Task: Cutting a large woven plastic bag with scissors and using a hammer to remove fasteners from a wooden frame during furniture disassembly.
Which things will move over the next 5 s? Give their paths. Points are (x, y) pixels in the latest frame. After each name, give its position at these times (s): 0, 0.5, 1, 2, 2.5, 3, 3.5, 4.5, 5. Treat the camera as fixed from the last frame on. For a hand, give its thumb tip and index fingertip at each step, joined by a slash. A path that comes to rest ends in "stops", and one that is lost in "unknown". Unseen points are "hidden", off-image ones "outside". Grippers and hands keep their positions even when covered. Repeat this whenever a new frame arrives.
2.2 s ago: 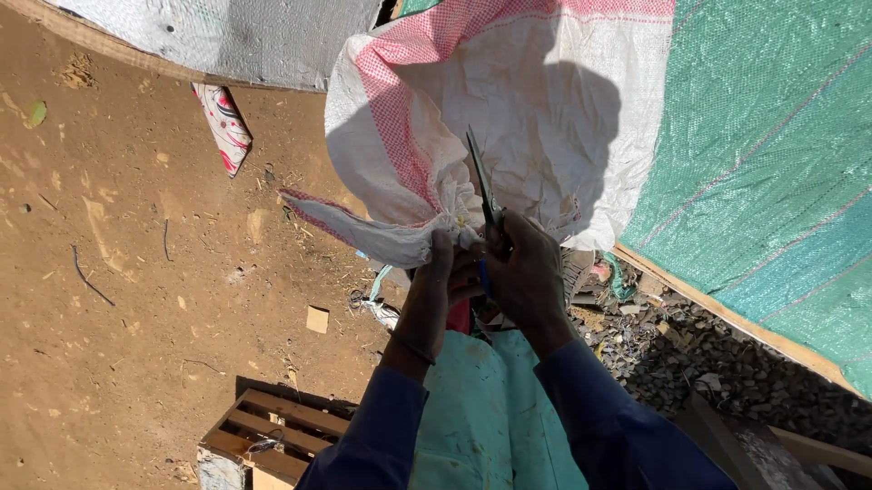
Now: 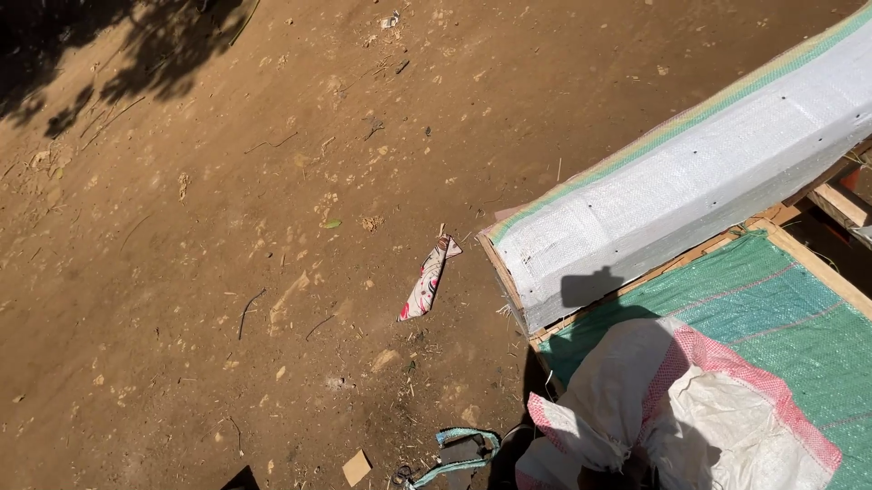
white woven sack with red stripes: hidden hidden outside (813, 441) (786, 435) (803, 425) (816, 477) outside outside
blue-handled scissors: hidden hidden hidden outside outside outside outside (689, 479) outside

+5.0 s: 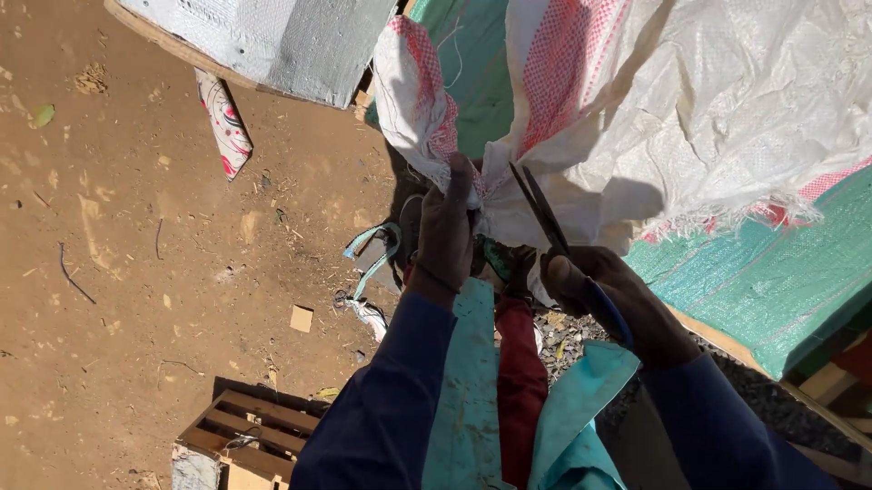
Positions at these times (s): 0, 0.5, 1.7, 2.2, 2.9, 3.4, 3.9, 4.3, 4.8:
white woven sack with red stripes: (654, 116) (651, 145) (682, 157) (724, 211) (715, 124) (676, 120) (661, 163) (648, 154) (648, 156)
blue-handled scissors: (565, 256) (535, 277) (680, 201) (575, 172) (574, 117) (653, 113) (573, 263) (531, 279) (525, 282)
left hand: (461, 152)/(495, 156) (467, 135)/(481, 187) (472, 167)/(480, 178) (505, 200)/(500, 186) (525, 184)/(507, 179) (513, 158)/(521, 157) (474, 151)/(497, 174) (483, 153)/(499, 143) (473, 160)/(489, 151)
right hand: (544, 254)/(552, 299) (528, 273)/(547, 338) (696, 190)/(656, 257) (543, 192)/(579, 200) (531, 148)/(567, 162) (589, 118)/(619, 141) (578, 266)/(558, 310) (545, 275)/(536, 332) (528, 277)/(526, 336)

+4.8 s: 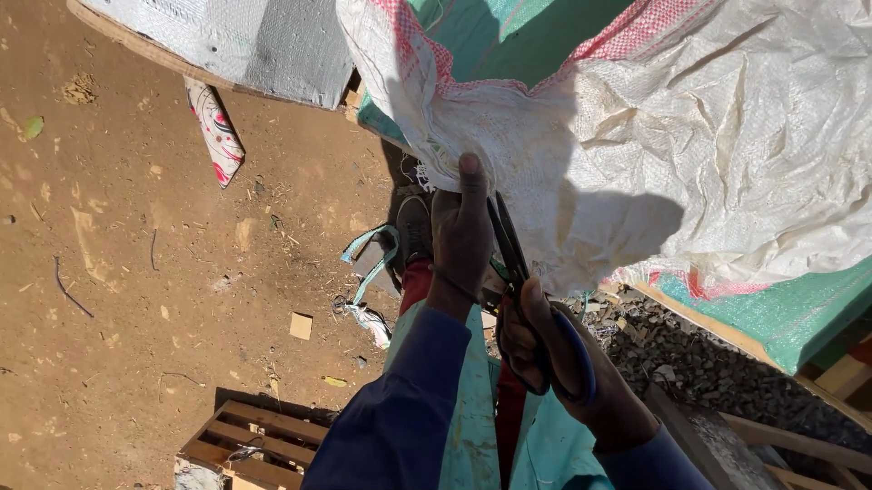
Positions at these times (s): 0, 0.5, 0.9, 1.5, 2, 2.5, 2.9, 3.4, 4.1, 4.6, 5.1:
white woven sack with red stripes: (654, 150) (662, 181) (654, 171) (652, 136) (626, 95) (636, 96) (668, 91) (649, 110) (702, 150) (792, 230) (797, 196)
blue-handled scissors: (526, 289) (516, 286) (519, 294) (543, 254) (558, 221) (662, 146) (650, 134) (649, 123) (660, 223) (632, 237) (756, 229)
left hand: (468, 160)/(485, 150) (467, 163)/(488, 186) (465, 171)/(489, 197) (459, 171)/(473, 204) (483, 164)/(456, 171) (417, 174)/(368, 153) (586, 250)/(579, 227) (581, 238)/(554, 234) (560, 223)/(559, 215) (609, 225)/(598, 237) (597, 224)/(591, 233)
right hand: (529, 284)/(529, 346) (520, 293)/(517, 341) (510, 295)/(520, 344) (527, 246)/(550, 307) (516, 219)/(549, 223) (612, 179)/(635, 188) (585, 153)/(605, 168) (592, 154)/(597, 130) (613, 234)/(630, 248) (608, 251)/(633, 255) (692, 241)/(695, 239)

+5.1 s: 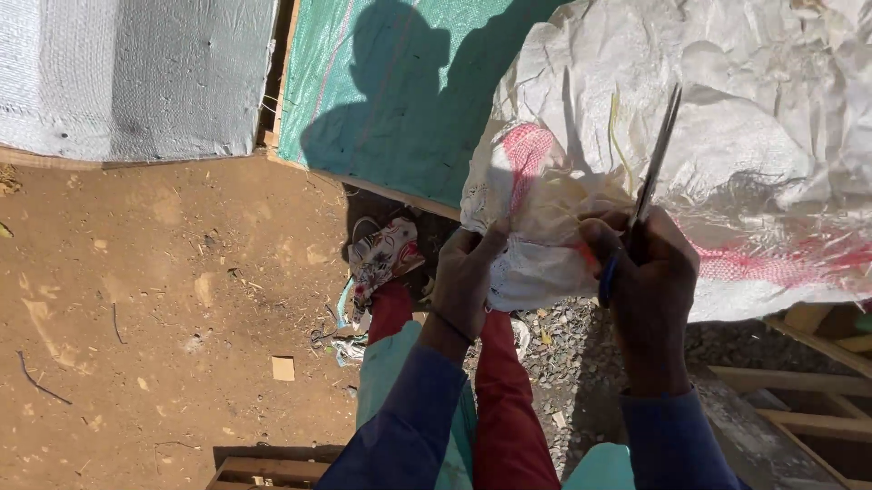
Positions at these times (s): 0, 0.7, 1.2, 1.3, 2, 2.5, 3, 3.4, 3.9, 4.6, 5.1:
white woven sack with red stripes: (674, 163) (622, 115) (621, 104) (611, 103) (594, 104) (578, 116) (578, 116) (553, 118) (578, 123) (576, 115) (568, 94)
blue-handled scissors: (642, 204) (529, 301) (533, 302) (534, 294) (542, 289) (516, 288) (519, 282) (512, 269) (552, 285) (570, 279) (565, 223)
left hand: (506, 224)/(507, 233) (489, 203)/(473, 248) (509, 203)/(501, 202) (514, 212)/(502, 214) (511, 214)/(485, 229) (481, 200)/(482, 187) (478, 201)/(477, 189) (476, 187)/(476, 202) (491, 213)/(489, 203) (474, 190)/(482, 169) (462, 191)/(438, 228)
right hand: (587, 227)/(592, 224) (488, 330)/(493, 351) (520, 321)/(530, 364) (527, 311)/(533, 355) (544, 293)/(544, 346) (517, 282)/(521, 342) (535, 265)/(522, 332) (511, 255)/(510, 325) (536, 275)/(571, 342) (557, 281)/(590, 344) (506, 234)/(521, 234)

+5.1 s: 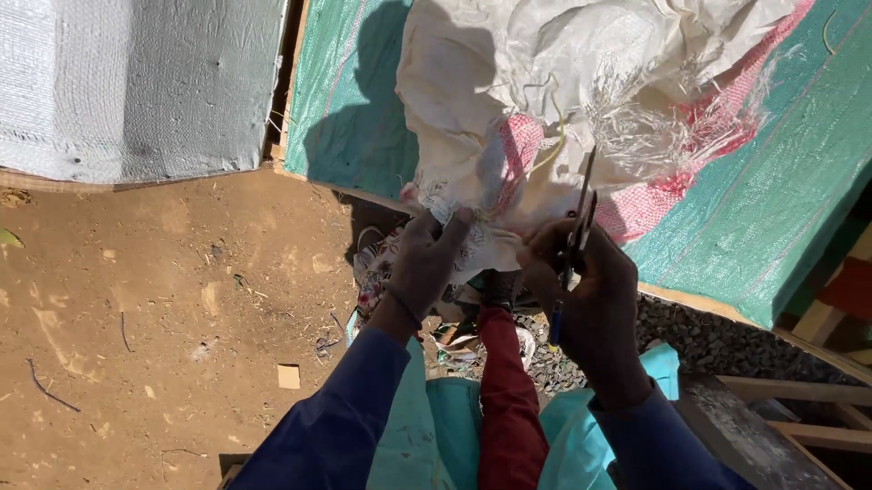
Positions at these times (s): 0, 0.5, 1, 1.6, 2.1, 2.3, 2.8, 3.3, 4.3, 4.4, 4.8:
white woven sack with red stripes: (579, 116) (559, 102) (564, 97) (522, 105) (516, 106) (515, 110) (513, 122) (505, 119) (522, 115) (526, 120) (501, 111)
blue-handled scissors: (576, 245) (573, 205) (542, 217) (582, 224) (536, 224) (524, 214) (523, 221) (505, 224) (524, 227) (638, 211) (518, 198)
left hand: (472, 208)/(448, 244) (496, 232)/(481, 203) (503, 224)/(489, 202) (495, 209)/(475, 184) (494, 241)/(476, 244) (490, 231)/(450, 259) (469, 207)/(450, 201) (480, 201)/(459, 208) (434, 196)/(425, 210) (384, 209)/(378, 219) (425, 207)/(428, 225)
right hand: (517, 255)/(532, 255) (522, 220)/(559, 231) (519, 225)/(536, 228) (514, 230)/(541, 222) (492, 246)/(526, 249) (497, 242)/(527, 239) (472, 255)/(501, 255) (471, 253)/(497, 250) (485, 266)/(502, 260) (573, 253)/(597, 244) (477, 228)/(504, 219)

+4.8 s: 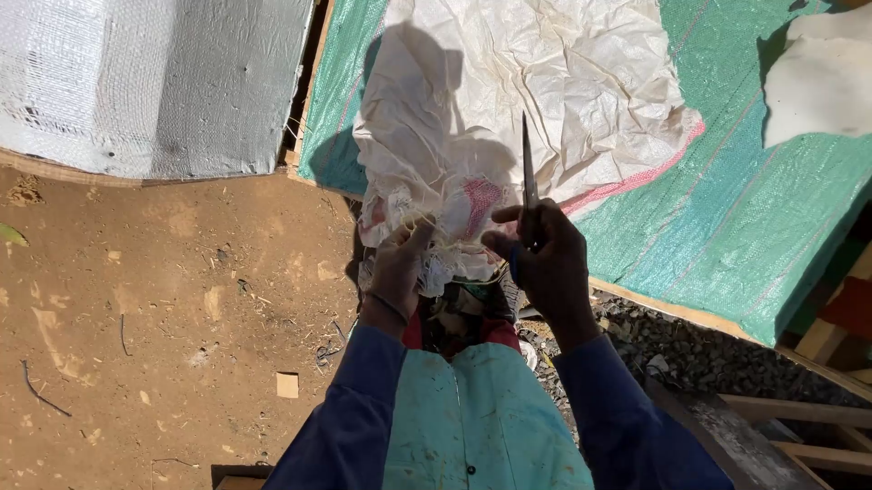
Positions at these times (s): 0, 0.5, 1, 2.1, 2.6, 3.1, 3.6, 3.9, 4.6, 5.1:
white woven sack with red stripes: (511, 122) (510, 133) (503, 111) (509, 144) (495, 125) (492, 113) (491, 125) (494, 132) (499, 143) (492, 151)
blue-handled scissors: (529, 204) (641, 196) (526, 243) (582, 280) (510, 310) (549, 289) (495, 324) (510, 335) (578, 325) (602, 334)
left hand: (436, 213)/(437, 231) (376, 194)/(373, 199) (459, 237)/(477, 258) (396, 234)/(389, 231) (458, 258)/(477, 262) (383, 228)/(381, 205) (388, 284)/(400, 276) (392, 258)/(391, 278) (413, 276)/(410, 295) (419, 293)/(421, 290)
right hand: (488, 233)/(515, 224) (629, 224)/(637, 224) (496, 235)/(501, 261) (541, 282)/(562, 300) (481, 316)/(458, 299) (499, 295)/(518, 297) (458, 329)/(467, 333) (477, 336)/(490, 357) (557, 338)/(568, 351) (569, 331)/(583, 356)

